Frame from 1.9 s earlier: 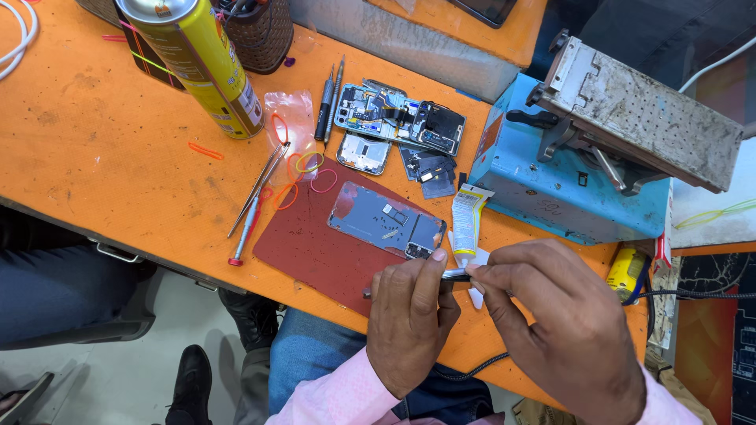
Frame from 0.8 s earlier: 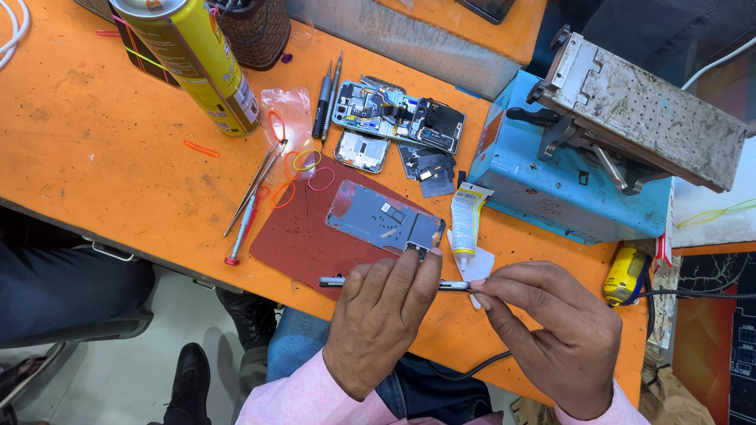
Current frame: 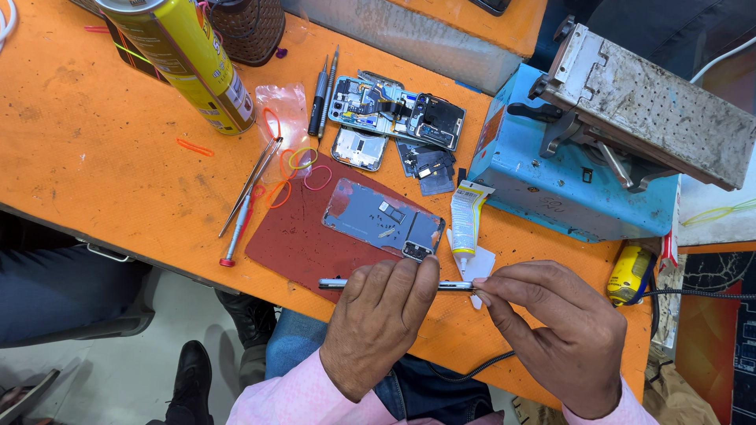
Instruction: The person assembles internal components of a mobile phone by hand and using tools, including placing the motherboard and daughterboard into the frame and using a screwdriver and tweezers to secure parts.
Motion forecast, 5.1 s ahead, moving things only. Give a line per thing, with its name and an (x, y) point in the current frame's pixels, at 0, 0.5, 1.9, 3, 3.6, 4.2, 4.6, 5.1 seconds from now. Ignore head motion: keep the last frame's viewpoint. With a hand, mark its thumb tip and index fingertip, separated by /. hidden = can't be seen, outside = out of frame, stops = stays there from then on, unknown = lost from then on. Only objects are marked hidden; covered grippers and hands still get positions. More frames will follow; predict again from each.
phone body with battery: (399, 286) (395, 278) (403, 294) (420, 297) (425, 302) (382, 276) (404, 290) (422, 300)
phone frame with silver plate: (399, 284) (395, 278) (403, 287) (423, 294) (432, 270) (388, 280) (404, 294) (416, 302)
left hand: (417, 291)/(428, 255) (418, 290)/(429, 256) (404, 309)/(421, 292) (399, 315)/(411, 298) (401, 311)/(368, 257) (357, 303)/(414, 252) (352, 284)/(426, 289) (384, 360)/(371, 272)
right hand: (488, 294)/(489, 277) (478, 283)/(479, 271) (478, 310)/(470, 285) (448, 305)/(447, 289) (548, 299)/(475, 253) (403, 313)/(413, 256) (421, 302)/(422, 269) (437, 320)/(434, 302)

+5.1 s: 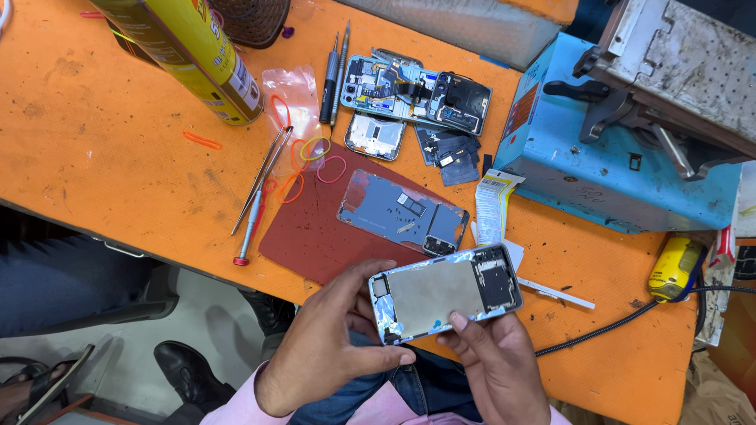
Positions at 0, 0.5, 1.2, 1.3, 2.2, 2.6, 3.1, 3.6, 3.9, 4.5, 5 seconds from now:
phone body with battery: (445, 293) (415, 301) (409, 300) (409, 300) (409, 300) (409, 300) (409, 300) (409, 300) (409, 300) (397, 297) (401, 297)
phone frame with silver plate: (439, 294) (411, 301) (404, 300) (404, 300) (404, 300) (404, 300) (404, 300) (409, 301) (386, 240) (359, 191) (359, 196)
gray screwdriver with red cap: (253, 221) (253, 221) (253, 221) (253, 221) (253, 221) (253, 221) (253, 221) (253, 221) (253, 221) (253, 221) (239, 249)
left hand: (405, 361)/(391, 265) (379, 344)/(375, 261) (366, 258)/(364, 246) (366, 252)/(366, 243) (370, 249)/(362, 244) (375, 232)/(376, 222) (357, 355)/(365, 261) (359, 345)/(364, 260) (346, 303)/(318, 217) (339, 249)/(297, 183) (262, 245)/(240, 220)
right hand: (461, 314)/(458, 294) (463, 361)/(445, 327) (499, 366)/(474, 349) (495, 366)/(475, 351) (494, 370)/(476, 358) (514, 349)/(502, 333) (483, 343)/(485, 302) (489, 348)/(504, 295) (501, 333)/(525, 281) (413, 332)/(414, 265) (418, 325)/(415, 263)

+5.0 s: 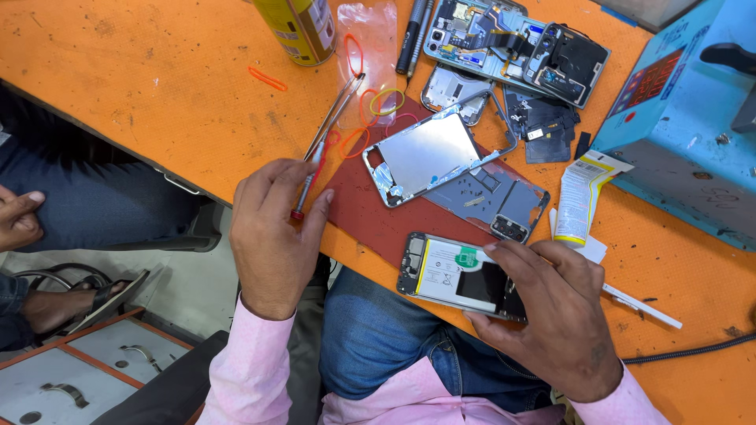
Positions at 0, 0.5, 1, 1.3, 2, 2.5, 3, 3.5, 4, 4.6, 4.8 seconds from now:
phone body with battery: (464, 279) (505, 294) (523, 286) (560, 286) stops
gray screwdriver with red cap: (304, 195) (301, 191) (403, 252) (426, 285) (461, 299) (488, 309) (495, 299) (487, 306) (488, 307) (496, 298) (499, 295)
left hand: (328, 194)/(310, 163) (303, 198)/(293, 183) (411, 252)/(396, 230) (443, 292)/(409, 252) (463, 343)/(501, 322) (471, 334)/(512, 322) (472, 336)/(509, 314) (482, 330)/(512, 313) (475, 343)/(510, 319) (472, 342)/(518, 321) (478, 332)/(510, 312)
right hand: (479, 312)/(495, 247) (504, 337)/(537, 272) (469, 329)/(474, 295) (472, 329)/(475, 294) (476, 331)/(479, 293) (475, 331)/(480, 301) (472, 330)/(484, 303) stops

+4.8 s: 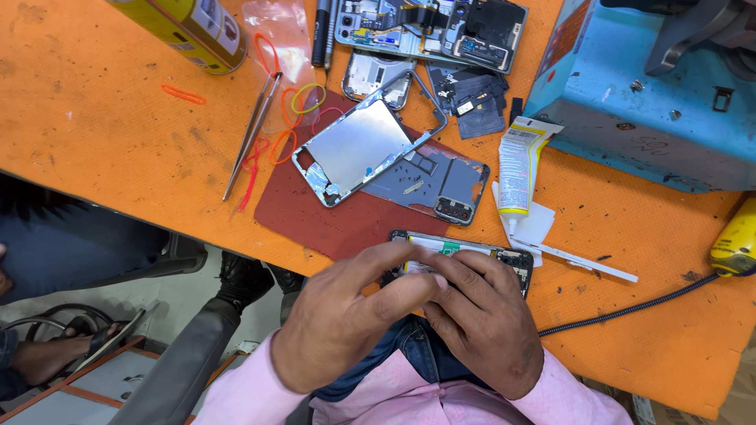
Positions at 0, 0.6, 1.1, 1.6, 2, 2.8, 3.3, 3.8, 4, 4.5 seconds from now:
phone body with battery: (461, 250) (461, 250) (461, 250) (461, 250) (461, 250) (461, 250) (461, 250) (461, 250) (461, 250) (410, 266)
gray screwdriver with red cap: (416, 268) (432, 275) hidden hidden hidden (354, 264) (314, 252) (313, 249) (311, 254) (330, 262)
left hand: (408, 307)/(424, 283) (402, 310)/(428, 279) (399, 303)/(424, 273) (402, 299)/(421, 266) (412, 284)/(412, 250) (393, 267)/(331, 230) (351, 249)/(282, 233) (337, 252)/(282, 235) (329, 258)/(290, 242) (330, 271)/(319, 250)
right hand: (419, 307)/(425, 275) (420, 306)/(423, 274) (415, 308)/(420, 272) (412, 294)/(421, 261) (412, 291)/(416, 258) (407, 282)/(414, 263) (458, 207)/(454, 193) (487, 191)/(485, 173) (494, 221)/(495, 200) (401, 301)/(395, 241)

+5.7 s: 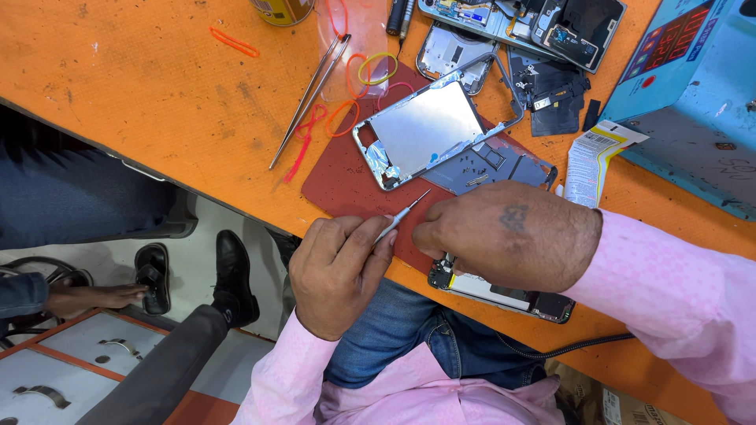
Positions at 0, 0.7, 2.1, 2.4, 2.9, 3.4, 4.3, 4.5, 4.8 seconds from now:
gray screwdriver with red cap: (393, 223) (393, 225) (262, 136) stops
small black speaker module: (446, 262) hidden (560, 290) (466, 334) (405, 234) (391, 234) stops
left hand: (390, 236)/(383, 218) (390, 237)/(383, 219) (370, 229)/(355, 205) (474, 343)/(468, 319) (423, 266)/(420, 244) (488, 337)/(501, 315) (478, 338)/(495, 305) stops
right hand: (466, 267)/(436, 252) (469, 269)/(451, 258) (585, 304)/(597, 283) (475, 348)/(481, 328) (527, 337)/(570, 308) (507, 322)/(539, 296) (513, 322)/(537, 298) (542, 325)/(567, 299) (557, 328)/(576, 299)

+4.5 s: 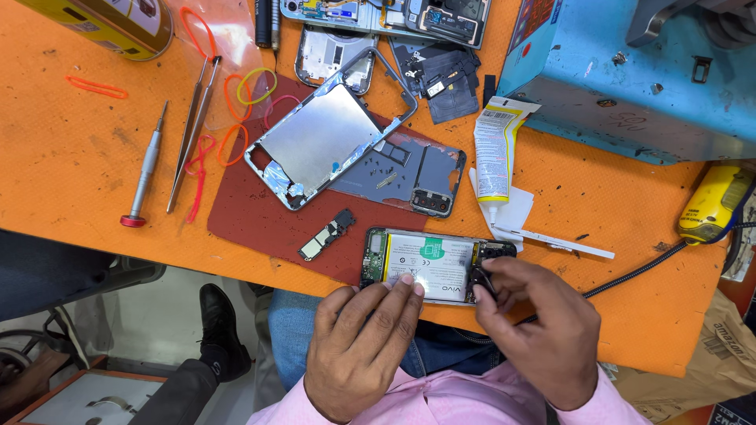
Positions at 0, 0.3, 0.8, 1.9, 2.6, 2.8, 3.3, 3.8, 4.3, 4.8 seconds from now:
gray screwdriver with red cap: (149, 165) (149, 165) (149, 165) (149, 165) (107, 156) (109, 155) (123, 149) (83, 247) (461, 273) (488, 274)
left hand: (407, 320)/(416, 286) (406, 318)/(416, 284) (408, 318)/(417, 284) (201, 259)/(182, 246) (129, 208)/(111, 194) (131, 201)/(110, 189) (111, 195)/(96, 181) (85, 270)/(41, 269) (453, 320)/(461, 304) (502, 284)/(522, 270)
right hand: (475, 292)/(493, 262) (493, 290)/(507, 258) (496, 304)/(511, 263) (481, 299)/(508, 229) (472, 300)/(504, 225) (471, 300)/(505, 225) (479, 303)/(519, 226) (477, 304)/(521, 227) stops

